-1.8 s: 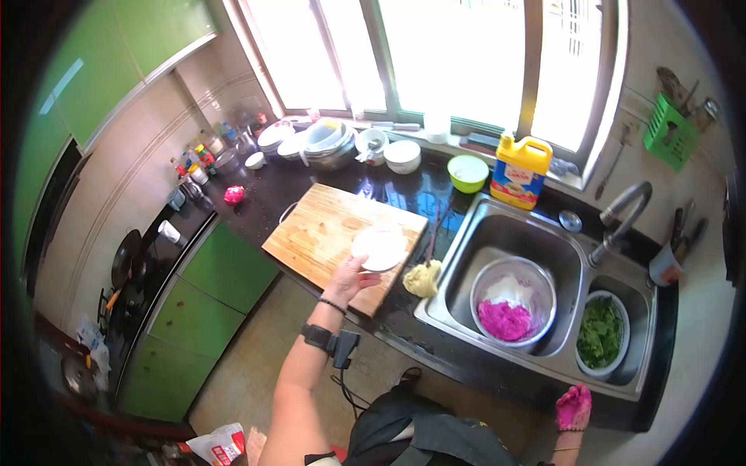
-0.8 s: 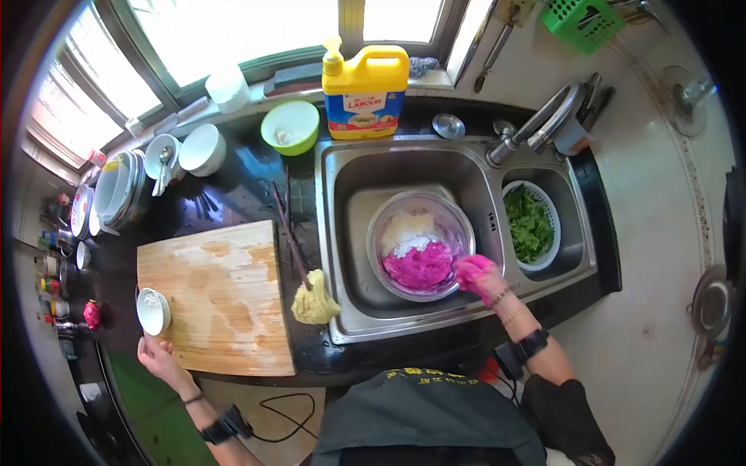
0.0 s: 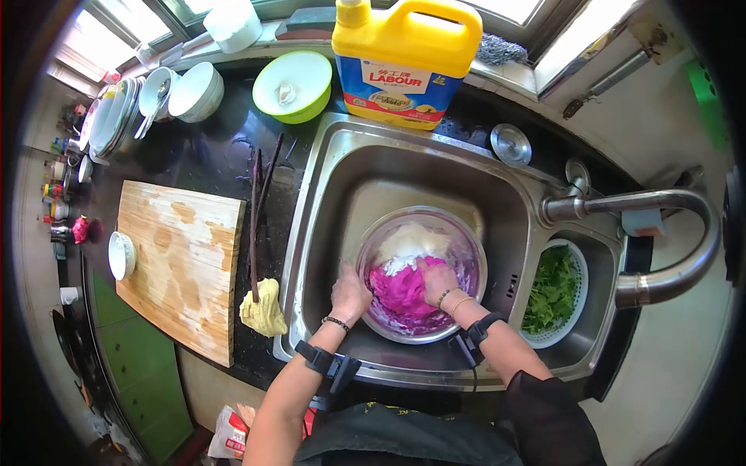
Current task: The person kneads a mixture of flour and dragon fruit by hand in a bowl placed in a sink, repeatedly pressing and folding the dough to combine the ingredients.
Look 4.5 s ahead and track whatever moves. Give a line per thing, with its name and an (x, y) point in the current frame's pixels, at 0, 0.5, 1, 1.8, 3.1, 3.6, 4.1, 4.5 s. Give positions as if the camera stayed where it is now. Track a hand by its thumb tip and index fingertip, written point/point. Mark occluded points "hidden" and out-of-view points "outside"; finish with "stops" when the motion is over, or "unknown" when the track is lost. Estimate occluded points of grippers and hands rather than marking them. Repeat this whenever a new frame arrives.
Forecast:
pink dragon fruit dough: (404, 287) (406, 298) (418, 297) (411, 289) (424, 308) (424, 285) (416, 304) (426, 300)
right hand: (426, 290)/(422, 258) (419, 307)/(411, 292) (428, 291)/(430, 280) (423, 286)/(414, 260) (436, 300)/(448, 287) (414, 262)/(418, 241) (416, 330)/(415, 304) (400, 309)/(409, 296)

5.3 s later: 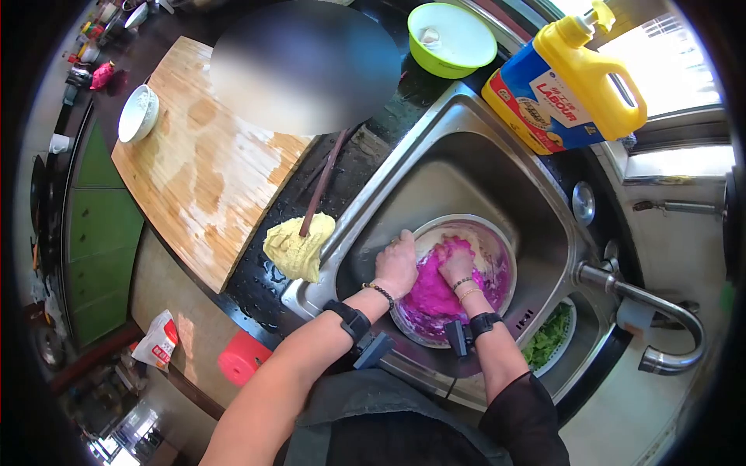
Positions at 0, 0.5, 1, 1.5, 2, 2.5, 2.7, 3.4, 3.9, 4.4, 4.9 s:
pink dragon fruit dough: (439, 283) (442, 298) (478, 278) (446, 274) (448, 275) (445, 272) (437, 272) (451, 308) (444, 291) stops
right hand: (442, 245)/(448, 234) (419, 309)/(419, 288) (491, 283)/(497, 273) (427, 286)/(434, 272) (419, 294)/(431, 268) (451, 238)/(462, 235) (421, 256)/(435, 242) (437, 331)/(453, 318) (425, 283)/(432, 278) (437, 263)/(452, 236) (453, 287)/(467, 276)

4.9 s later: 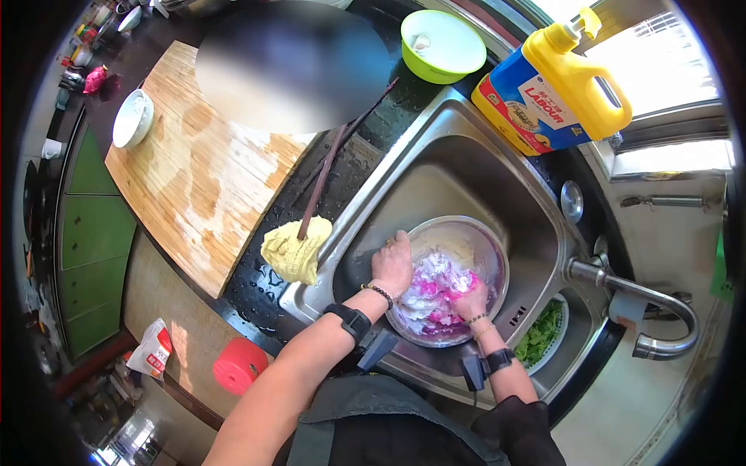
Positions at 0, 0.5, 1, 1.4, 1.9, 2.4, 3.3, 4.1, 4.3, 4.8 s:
pink dragon fruit dough: (437, 291) (443, 281) (443, 283) (443, 272) (436, 275) (450, 304) (446, 275) (457, 297) (452, 291) (444, 280)
right hand: (446, 286)/(460, 276) (439, 278)/(454, 272) (427, 270)/(435, 269) (443, 261)/(455, 246) (418, 249)/(435, 234) (435, 325)/(451, 324) (423, 253)/(428, 251) (438, 321)/(445, 319) (434, 316)/(437, 309) (417, 279)/(418, 276)

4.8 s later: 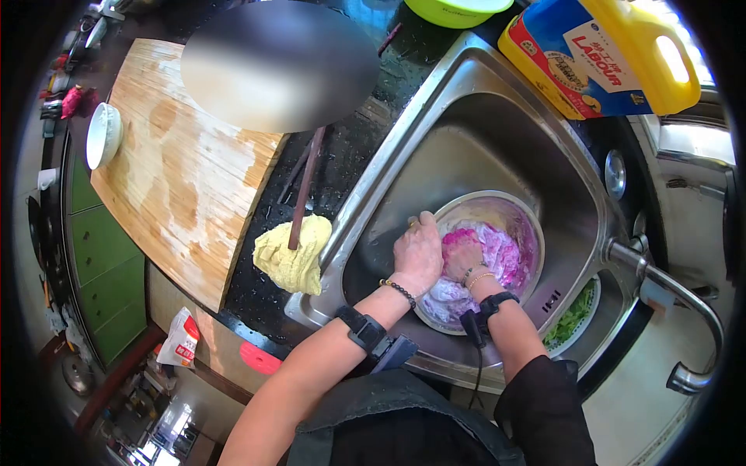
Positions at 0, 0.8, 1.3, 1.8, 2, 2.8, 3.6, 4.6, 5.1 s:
pink dragon fruit dough: (472, 260) (470, 270) (469, 286) (467, 277) (466, 262) (461, 266) (499, 291) (473, 255) (479, 254)
right hand: (441, 260)/(443, 255) (482, 263)/(498, 248) (465, 287)/(470, 280) (437, 273)/(440, 269) (433, 256)/(436, 253) (455, 222)/(455, 221) (486, 302)/(497, 301) (451, 250)/(455, 241) (440, 231)/(441, 234)

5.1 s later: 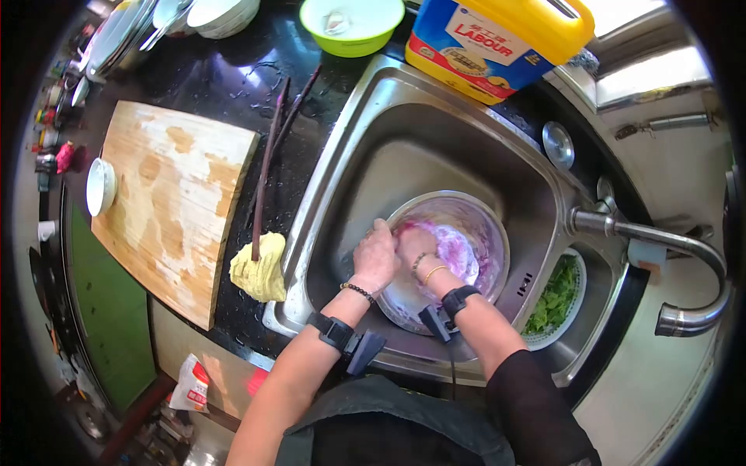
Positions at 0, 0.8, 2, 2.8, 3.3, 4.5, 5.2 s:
pink dragon fruit dough: (443, 254) (466, 277) (444, 247) (434, 288) (432, 265) (453, 291) (446, 270)
right hand: (401, 239)/(404, 242) (456, 308)/(458, 298) (426, 242)/(435, 228) (417, 308)/(422, 303) (411, 261)/(417, 259) (458, 312)/(460, 290) (417, 282)/(418, 269)

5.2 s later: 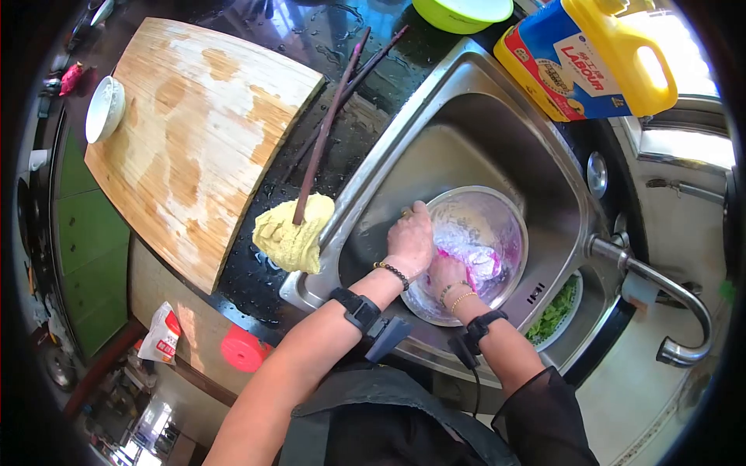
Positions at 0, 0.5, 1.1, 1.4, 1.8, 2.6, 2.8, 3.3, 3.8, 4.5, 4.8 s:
right hand: (435, 270)/(437, 257) (449, 274)/(454, 253) (479, 271)/(484, 270) (477, 279)/(488, 260) (454, 282)/(457, 266) (430, 268)/(436, 266) (431, 297)/(432, 289) (450, 236)/(460, 220) (478, 271)/(482, 261) (446, 270)/(448, 268) (446, 272)/(450, 268)

